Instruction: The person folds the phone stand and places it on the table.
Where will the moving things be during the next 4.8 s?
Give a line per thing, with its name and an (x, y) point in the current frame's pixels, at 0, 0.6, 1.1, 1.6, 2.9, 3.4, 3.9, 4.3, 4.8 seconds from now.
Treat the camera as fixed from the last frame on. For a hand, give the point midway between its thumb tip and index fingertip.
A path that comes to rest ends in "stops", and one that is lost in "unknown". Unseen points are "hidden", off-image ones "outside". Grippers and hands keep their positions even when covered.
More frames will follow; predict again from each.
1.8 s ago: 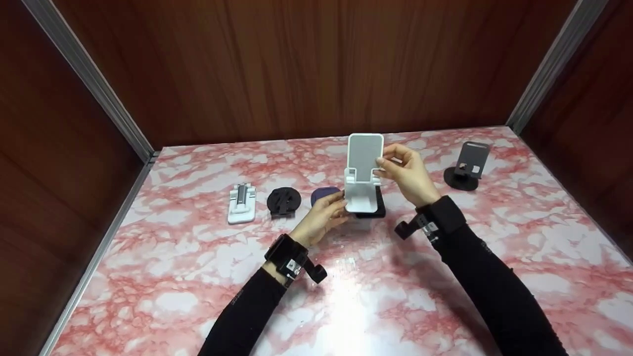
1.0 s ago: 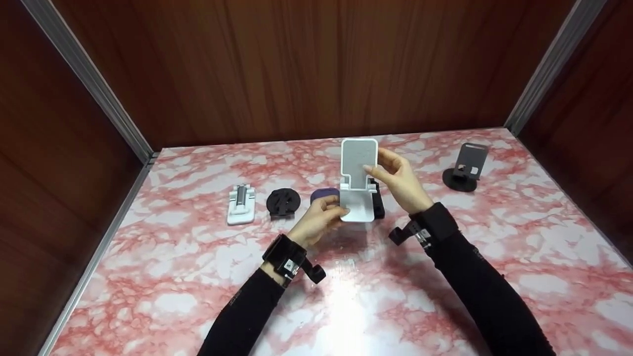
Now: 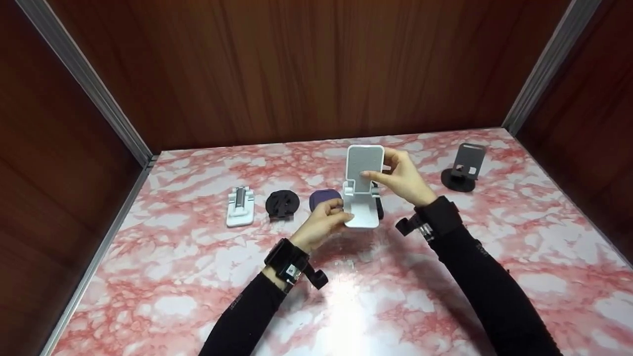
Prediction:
white folding phone stand: (363, 186) (364, 189) (360, 190) (351, 191) (348, 186) (348, 185) (349, 185) (348, 185) (354, 187)
left hand: (359, 208) (360, 209) (356, 205) (344, 193) (346, 191) (347, 192) (347, 193) (348, 194) (352, 196)
right hand: (367, 163) (370, 164) (365, 167) (357, 180) (365, 182) (366, 184) (367, 187) (366, 187) (373, 188)

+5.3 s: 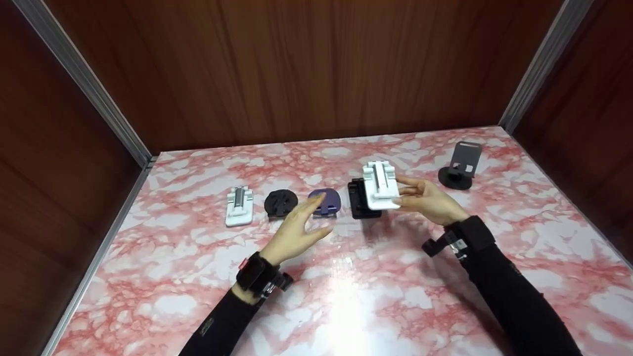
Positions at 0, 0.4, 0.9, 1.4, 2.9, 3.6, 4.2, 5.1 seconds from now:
white folding phone stand: (381, 185) (397, 191) (400, 195) stops
gray phone stand with round base: (461, 165) (461, 165) (461, 165) (461, 165) (461, 165) (460, 166) (422, 153) (342, 201)
left hand: (333, 206) (306, 207) (300, 207) (300, 209) (323, 220) (327, 224) (324, 222) (324, 214)
right hand: (399, 186) (413, 191) (415, 194) (417, 195) (482, 158) (472, 167) (436, 152) (359, 196)

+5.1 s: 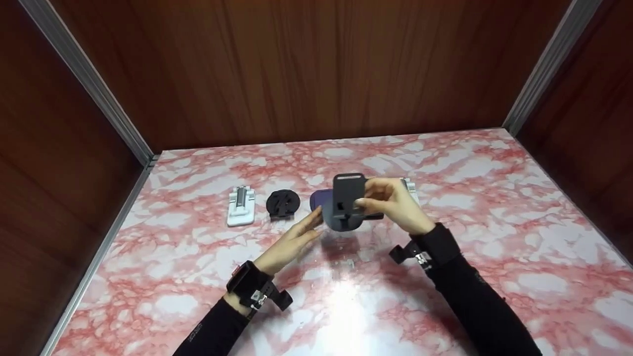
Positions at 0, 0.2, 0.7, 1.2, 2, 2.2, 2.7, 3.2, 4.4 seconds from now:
gray phone stand with round base: (345, 203) (335, 207) (327, 213) (325, 213) (327, 214) (326, 215) (326, 223) (326, 225) (326, 219)
left hand: (326, 215) (325, 214) (321, 217) (317, 216) (313, 209) (312, 207) (310, 208) (311, 209) (317, 212)
right hand: (362, 197) (352, 202) (345, 209) (347, 211) (350, 215) (348, 219) (347, 226) (346, 227) (337, 211)

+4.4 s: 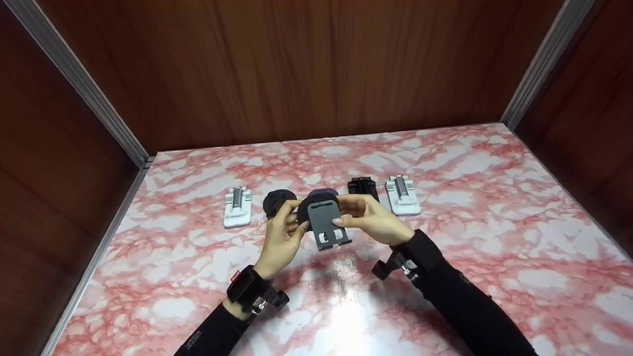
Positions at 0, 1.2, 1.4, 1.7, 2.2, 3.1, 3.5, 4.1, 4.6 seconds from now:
gray phone stand with round base: (323, 220) (325, 224) (324, 224) (323, 225) (324, 225) (347, 200) (364, 190) (416, 174) (436, 187)
left hand: (313, 212) (323, 218) (323, 217) (323, 217) (323, 217) (308, 199) (292, 192) (266, 183) (262, 185)
right hand: (333, 211) (338, 218) (338, 218) (337, 220) (338, 220) (360, 195) (380, 181) (432, 166) (452, 177)

